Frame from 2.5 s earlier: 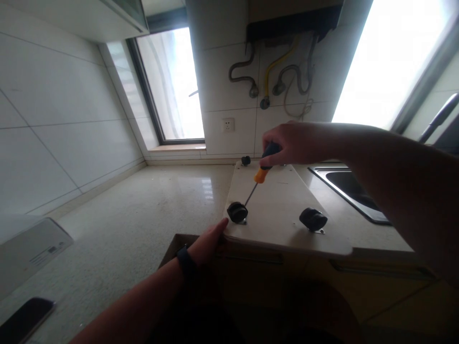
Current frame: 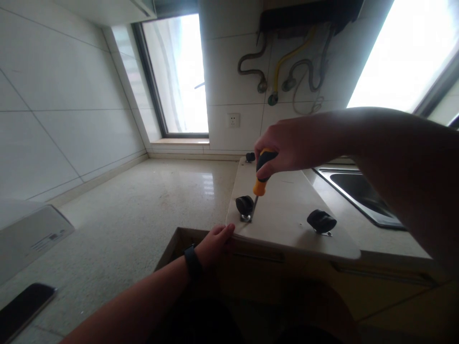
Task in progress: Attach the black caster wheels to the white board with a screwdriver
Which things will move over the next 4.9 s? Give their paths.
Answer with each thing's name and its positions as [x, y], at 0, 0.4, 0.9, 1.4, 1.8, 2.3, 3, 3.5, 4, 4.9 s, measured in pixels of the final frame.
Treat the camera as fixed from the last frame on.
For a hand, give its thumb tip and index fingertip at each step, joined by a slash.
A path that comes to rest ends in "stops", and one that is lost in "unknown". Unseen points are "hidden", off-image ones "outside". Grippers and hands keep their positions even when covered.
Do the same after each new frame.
black and orange screwdriver: [261, 182] [264, 180] [259, 183] [255, 181] [255, 181] [248, 181] [252, 180] [254, 180] [256, 181] [251, 175]
right hand: [254, 179]/[266, 169] [258, 173]/[267, 167] [268, 176]/[258, 171] [265, 173]/[254, 170] [266, 171]/[252, 172] [255, 172]/[243, 170] [247, 174]/[252, 165] [252, 177]/[257, 165] [241, 172]/[267, 168] [250, 171]/[248, 161]

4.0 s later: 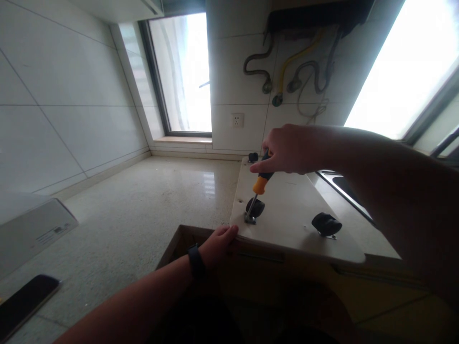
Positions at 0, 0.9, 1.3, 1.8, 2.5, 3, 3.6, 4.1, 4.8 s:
black and orange screwdriver: [262, 182] [257, 175] [274, 167] [265, 176] [260, 178] [260, 177] [262, 172] [263, 174] [266, 175]
left hand: [238, 224]/[234, 241] [243, 229]/[236, 245] [248, 235]/[241, 250] [250, 239]/[246, 255] [250, 240]/[249, 254] [260, 251]/[261, 253] [261, 248]/[264, 252] [260, 247]/[262, 254] [262, 252]/[267, 247]
right hand: [247, 171]/[273, 168] [257, 171]/[255, 161] [272, 158]/[272, 149] [265, 167]/[264, 159] [264, 170]/[252, 162] [263, 167]/[256, 160] [266, 164]/[257, 155] [253, 165]/[261, 157] [254, 163]/[263, 148]

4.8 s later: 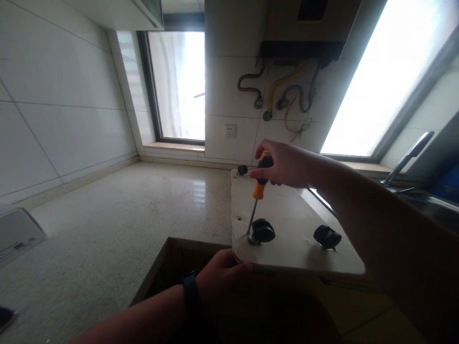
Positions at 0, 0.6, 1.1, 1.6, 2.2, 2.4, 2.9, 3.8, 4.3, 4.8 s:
black and orange screwdriver: [260, 187] [323, 217] [358, 234] [351, 234] [356, 237] [356, 235] [358, 237] [357, 235] [359, 235] [362, 236]
white board with black casters: [278, 215] [276, 211] [278, 211] [280, 212] [284, 215] [285, 215] [285, 215] [284, 212] [281, 218] [257, 223]
left hand: [255, 266]/[260, 260] [253, 266]/[257, 261] [251, 267]/[253, 261] [251, 267]/[246, 262] [252, 270]/[248, 267] [246, 273]/[231, 275] [319, 293]/[326, 286] [294, 259]/[306, 249] [274, 267]/[289, 258] [209, 258]/[227, 250]

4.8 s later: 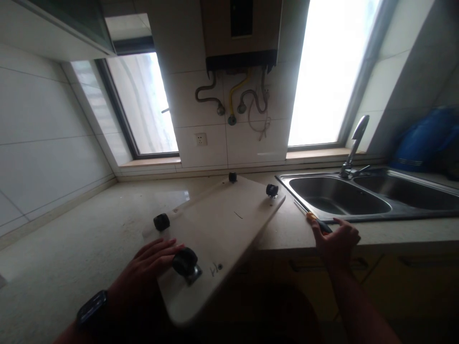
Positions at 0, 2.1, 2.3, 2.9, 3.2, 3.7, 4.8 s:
white board with black casters: [217, 226] [216, 210] [217, 208] [219, 202] [221, 194] [221, 197] [221, 203]
right hand: [314, 222]/[334, 218] [287, 188]/[289, 186] [282, 179]/[284, 181] [266, 166]/[269, 172] [262, 169]/[268, 169] [260, 181]/[264, 182] [277, 199]/[275, 198]

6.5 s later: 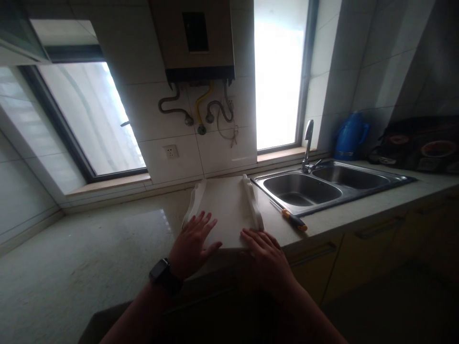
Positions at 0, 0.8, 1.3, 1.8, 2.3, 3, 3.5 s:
black and orange screwdriver: [288, 216] hidden hidden [297, 217] [323, 215] [279, 188] [274, 188]
white board with black casters: [222, 210] [242, 199] [248, 195] [252, 191] stops
left hand: [221, 244]/[218, 222] [247, 226]/[240, 210] [255, 216]/[246, 203] [263, 212]/[252, 200] [268, 211]/[255, 199] [265, 208]/[254, 197] [265, 208]/[254, 197]
right hand: [244, 252]/[241, 234] [269, 222]/[265, 212] [283, 212]/[285, 202] [297, 222]/[301, 221] [324, 221]/[331, 219] [280, 191]/[282, 187] [280, 195]/[284, 189]

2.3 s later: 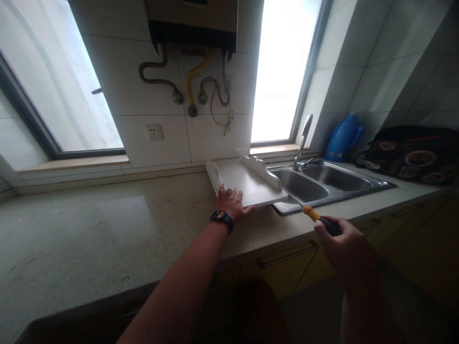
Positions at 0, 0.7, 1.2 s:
black and orange screwdriver: [314, 215] [270, 182] [265, 182]
right hand: [314, 221]/[320, 219] [270, 186]/[273, 182] [271, 190]/[275, 184]

